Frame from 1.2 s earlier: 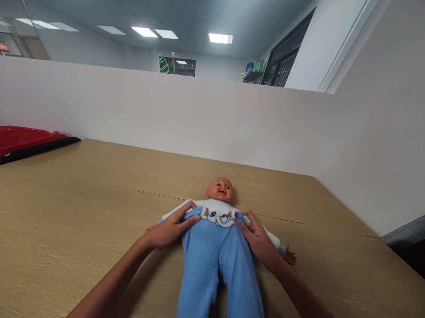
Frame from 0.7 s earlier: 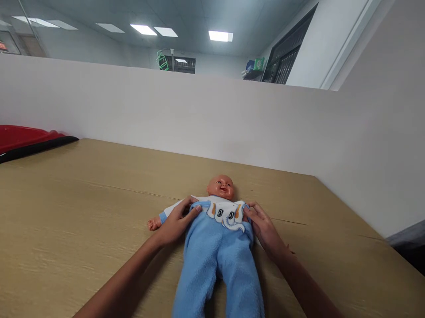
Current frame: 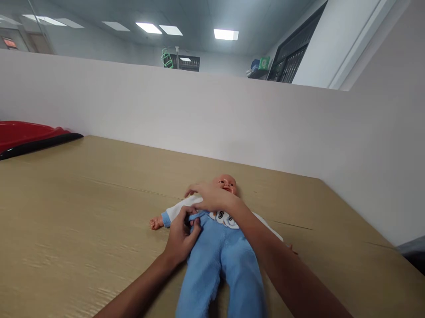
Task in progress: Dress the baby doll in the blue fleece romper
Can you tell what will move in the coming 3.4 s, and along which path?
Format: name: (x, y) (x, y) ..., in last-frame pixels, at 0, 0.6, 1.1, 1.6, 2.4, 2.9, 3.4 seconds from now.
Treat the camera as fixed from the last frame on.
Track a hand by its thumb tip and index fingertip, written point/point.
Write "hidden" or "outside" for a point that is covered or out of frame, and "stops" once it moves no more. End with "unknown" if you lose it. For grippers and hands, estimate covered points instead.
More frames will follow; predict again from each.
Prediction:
baby doll in white shirt: (222, 203) (219, 203) (231, 208) (221, 214) (221, 220) (225, 216) (226, 219)
blue fleece romper: (222, 252) (221, 247) (217, 245) (208, 255) (215, 266) (218, 263) (218, 272)
left hand: (199, 218)/(199, 217) (199, 216)/(198, 216) (188, 204)/(186, 206) (189, 198)/(187, 202) (205, 198)/(201, 204) (203, 196)/(202, 200) (180, 256)/(190, 255)
right hand: (196, 204)/(185, 199) (189, 203)/(180, 199) (210, 197)/(199, 198) (198, 201)/(195, 205) (216, 200)/(211, 198) (220, 217)/(220, 215) (252, 258)/(252, 265)

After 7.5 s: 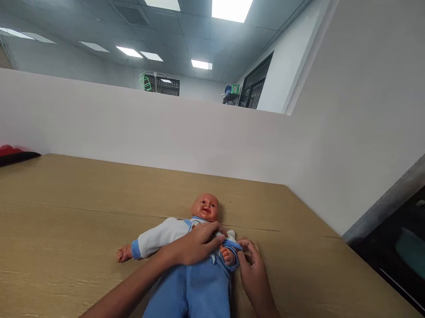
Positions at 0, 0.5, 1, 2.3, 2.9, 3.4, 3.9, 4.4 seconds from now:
baby doll in white shirt: (203, 225) (203, 225) (202, 224) (205, 221) (197, 220) (193, 211) (195, 213) (192, 211)
blue fleece romper: (193, 277) (192, 277) (191, 277) (191, 276) (177, 275) (186, 264) (183, 265) (178, 262)
left hand: (225, 237)/(227, 240) (225, 242)/(227, 234) (218, 229)/(221, 224) (238, 253)/(241, 217) (220, 199)/(216, 204) (212, 194)/(212, 194) (213, 194)/(212, 195) (213, 195)/(212, 200)

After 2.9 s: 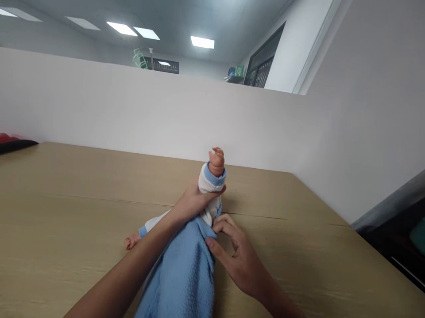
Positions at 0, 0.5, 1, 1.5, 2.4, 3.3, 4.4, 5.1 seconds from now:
baby doll in white shirt: (203, 209) (198, 199) (200, 202) (197, 200) (194, 198) (181, 191) stops
blue fleece romper: (183, 268) (191, 254) (187, 256) (181, 254) (180, 254) (141, 244) (141, 244) (150, 241)
left hand: (228, 187)/(223, 192) (219, 181)/(218, 181) (220, 182)/(219, 183) (220, 183)/(219, 188) (210, 174)/(208, 182) (167, 157)/(171, 162) (163, 158)/(166, 164) (166, 158)/(168, 164)
right hand: (212, 237)/(216, 242) (217, 207)/(217, 211) (213, 206)/(215, 216) (200, 208)/(197, 209) (216, 203)/(216, 211) (171, 250)/(177, 238) (175, 249)/(181, 239) (188, 224)/(190, 223)

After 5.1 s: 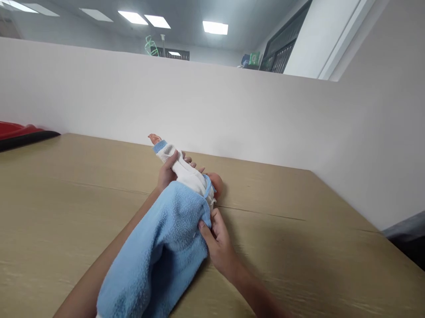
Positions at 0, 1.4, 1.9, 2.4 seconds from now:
baby doll in white shirt: (194, 184) (222, 201) (231, 206) (232, 207)
blue fleece romper: (165, 237) (233, 252) (237, 255) (238, 256)
left hand: (180, 152)/(181, 158) (277, 210)/(268, 183) (201, 211)/(200, 202) (199, 219)/(204, 205)

